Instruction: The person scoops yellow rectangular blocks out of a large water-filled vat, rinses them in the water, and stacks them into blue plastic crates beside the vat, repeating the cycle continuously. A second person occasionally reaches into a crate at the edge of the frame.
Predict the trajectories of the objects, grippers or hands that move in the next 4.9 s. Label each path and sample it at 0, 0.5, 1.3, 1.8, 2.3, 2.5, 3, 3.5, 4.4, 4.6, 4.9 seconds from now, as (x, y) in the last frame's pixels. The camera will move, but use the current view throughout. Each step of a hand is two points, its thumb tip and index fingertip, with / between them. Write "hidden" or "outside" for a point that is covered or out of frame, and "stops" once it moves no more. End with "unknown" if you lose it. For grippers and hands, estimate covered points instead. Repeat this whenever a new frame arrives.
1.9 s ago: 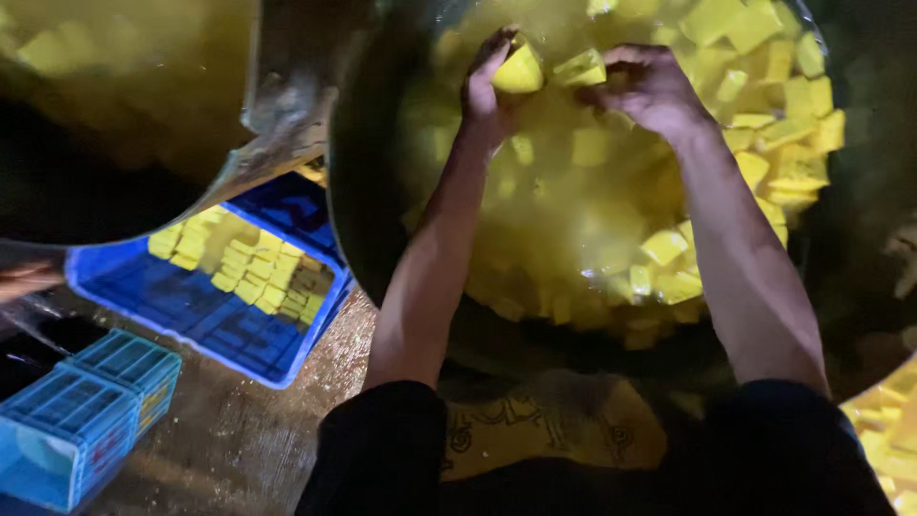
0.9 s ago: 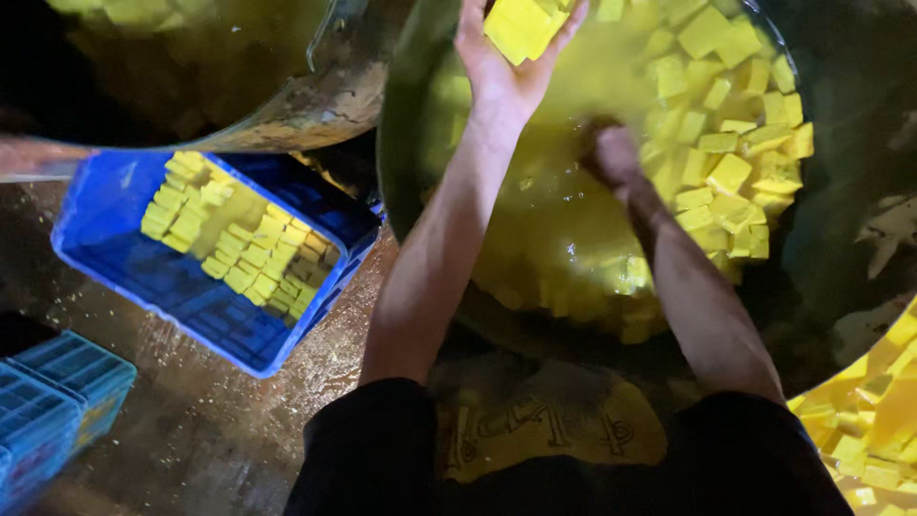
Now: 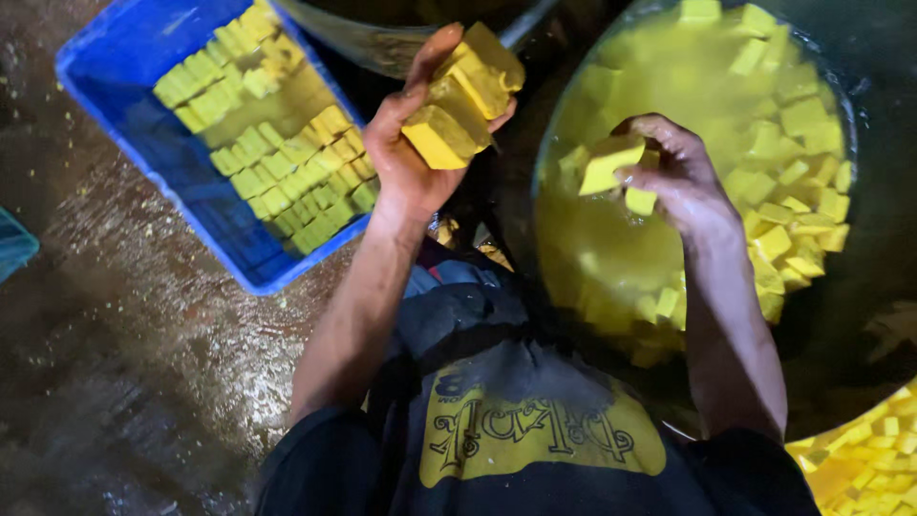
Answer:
stack of yellow blocks: (461, 97) (338, 155) (303, 131) (298, 123) hidden hidden hidden hidden hidden hidden hidden
stack of yellow blocks: hidden hidden hidden hidden hidden hidden (611, 232) (620, 153) (703, 165) (711, 150) hidden
left hand: (416, 99)/(455, 37) (354, 138)/(371, 109) (301, 153)/(300, 145) (334, 165)/(322, 129) (617, 245)/(643, 236) (570, 277)/(584, 273) (591, 247)/(607, 225) (628, 159)/(610, 138) (685, 118)/(705, 124) (691, 104)/(719, 109) unknown
right hand: (624, 179)/(630, 148) (339, 172)/(344, 121) (320, 126)/(312, 79) (350, 187)/(361, 158) (641, 275)/(664, 259) (597, 270)/(622, 246) (659, 237)/(656, 216) (723, 56)/(744, 65) (717, 144)/(731, 132) (735, 158)/(734, 147) (693, 234)/(704, 214)

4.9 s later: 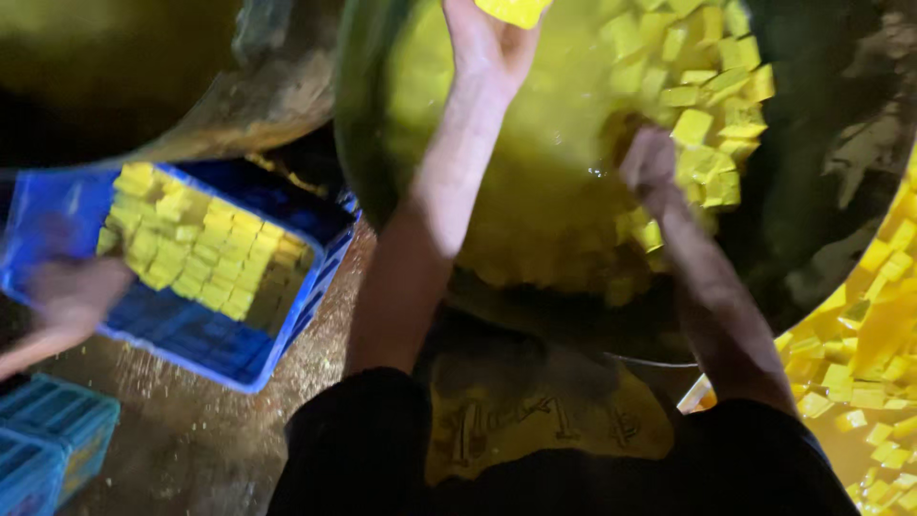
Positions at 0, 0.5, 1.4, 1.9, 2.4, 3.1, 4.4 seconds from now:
stack of yellow blocks: hidden hidden (204, 259) (227, 280) (205, 224) (179, 239) hidden
right hand: (621, 135)/(622, 110) (465, 140)/(450, 117) (214, 279)/(196, 249) (238, 279)/(242, 257) (207, 219)/(181, 168) (302, 312)/(302, 274) (595, 58)/(618, 56)

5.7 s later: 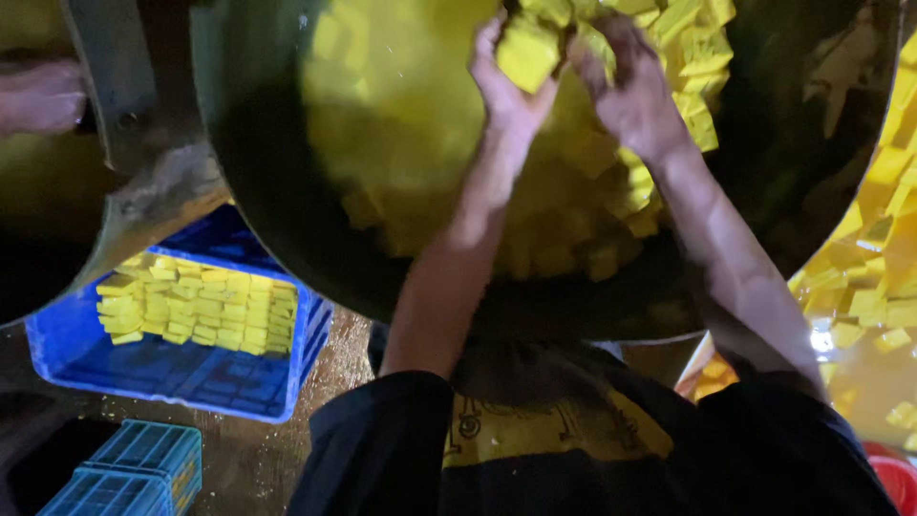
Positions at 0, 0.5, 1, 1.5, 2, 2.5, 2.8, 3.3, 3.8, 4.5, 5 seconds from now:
stack of yellow blocks: (532, 46) (422, 130) (297, 226) (154, 336) (233, 355) (252, 356) (301, 328) (241, 393) hidden hidden hidden
stack of yellow blocks: hidden hidden hidden hidden hidden hidden hidden hidden hidden (481, 173) (468, 117)
right hand: (579, 82)/(577, 75) (544, 129)/(534, 117) (486, 148)/(481, 116) (468, 157)/(459, 139) (251, 361)/(226, 332) (251, 352)/(260, 339) (300, 337)/(309, 313) (286, 355)/(272, 325) (566, 228)/(572, 192) (531, 100)/(540, 100) (476, 63)/(483, 45)

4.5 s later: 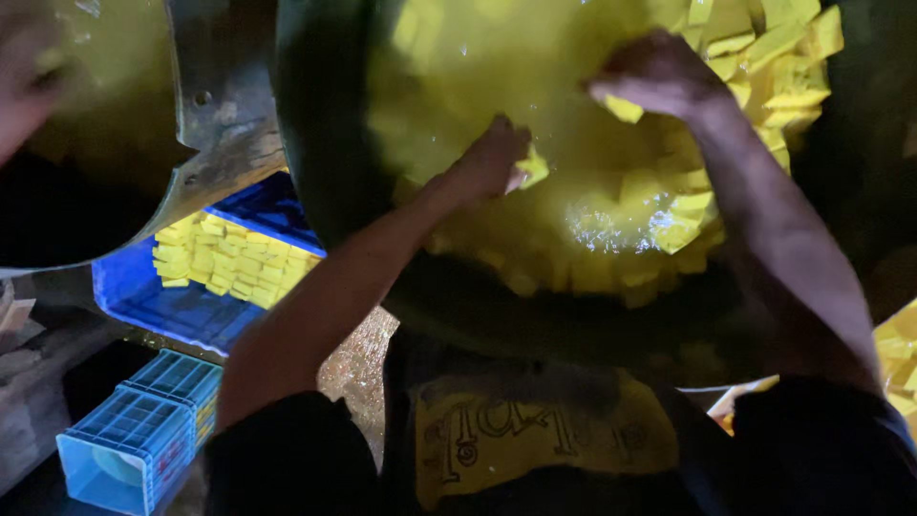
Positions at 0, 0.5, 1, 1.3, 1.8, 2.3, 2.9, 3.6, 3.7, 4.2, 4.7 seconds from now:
stack of yellow blocks: (532, 168) (527, 108) (521, 26) (561, 58) (473, 84) (376, 113) (218, 307) (285, 333) (290, 315) (333, 274) (245, 364)
left hand: (536, 149)/(539, 131) (509, 23)/outside outside outside unknown
right hand: (598, 96)/(608, 97) (545, 49)/(555, 29) (585, 74)/(591, 62) (563, 27)/(582, 7) (611, 115)/(617, 93) (483, 168)/(494, 150) (473, 224)/(458, 192) (298, 332)/(271, 285) (296, 311)/(292, 278) (333, 263)/(344, 239) (427, 347)/(414, 311)

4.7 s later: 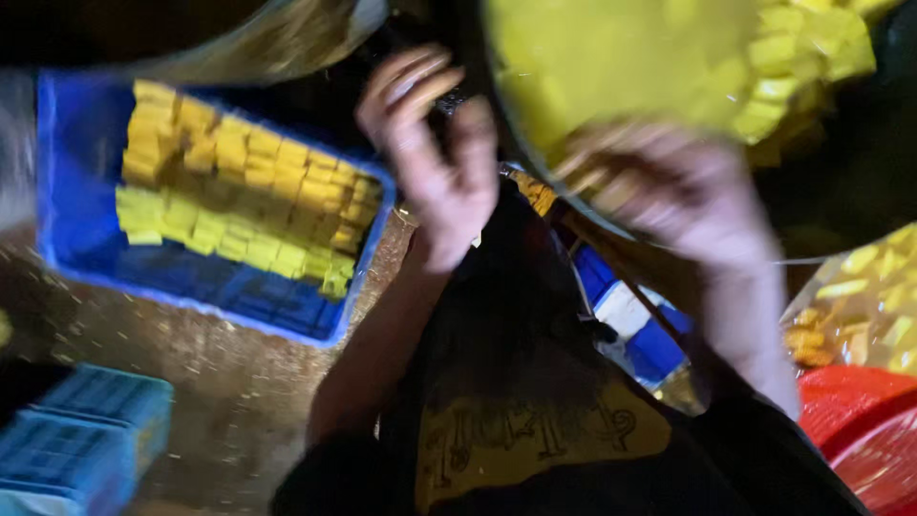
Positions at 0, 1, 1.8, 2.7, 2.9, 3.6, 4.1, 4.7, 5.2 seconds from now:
stack of yellow blocks: hidden hidden outside outside outside outside (362, 7) (282, 219) (285, 277)
left hand: (476, 120)/(455, 92) (645, 25)/(601, 3) outside outside outside outside (299, 45)/outside (271, 214)/(269, 166) (253, 264)/(275, 217)
right hand: (598, 189)/(590, 143) (716, 18)/outside outside outside outside outside outside (377, 239)/(324, 185) (286, 267)/(278, 254)

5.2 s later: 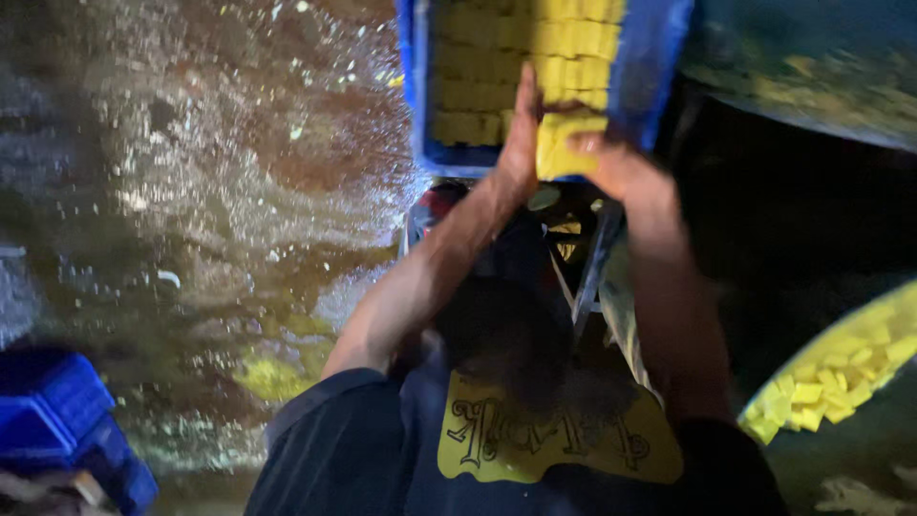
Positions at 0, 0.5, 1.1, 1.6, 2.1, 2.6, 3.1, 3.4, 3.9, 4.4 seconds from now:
stack of yellow blocks: (569, 143) (469, 115) (556, 150) hidden hidden hidden hidden hidden hidden hidden
stack of yellow blocks: hidden hidden hidden hidden hidden hidden (823, 306) (806, 325) (864, 319) outside
left hand: (518, 71)/(574, 84) (492, 165)/(484, 152) (641, 136)/(656, 85) (671, 340)/(676, 337) (634, 310)/(638, 301) (715, 302)/(717, 299) (815, 317)/(838, 303) (839, 310)/(840, 316) (894, 287)/(905, 311) outside
right hand: (573, 138)/(556, 109) (455, 92)/(482, 73) (655, 255)/(666, 215) (673, 351)/(691, 344) (666, 336)/(674, 324) (806, 309)/(804, 307) (828, 352)/(817, 346) (809, 337)/(808, 337) (824, 342)/(821, 330) (808, 302)/(800, 293)

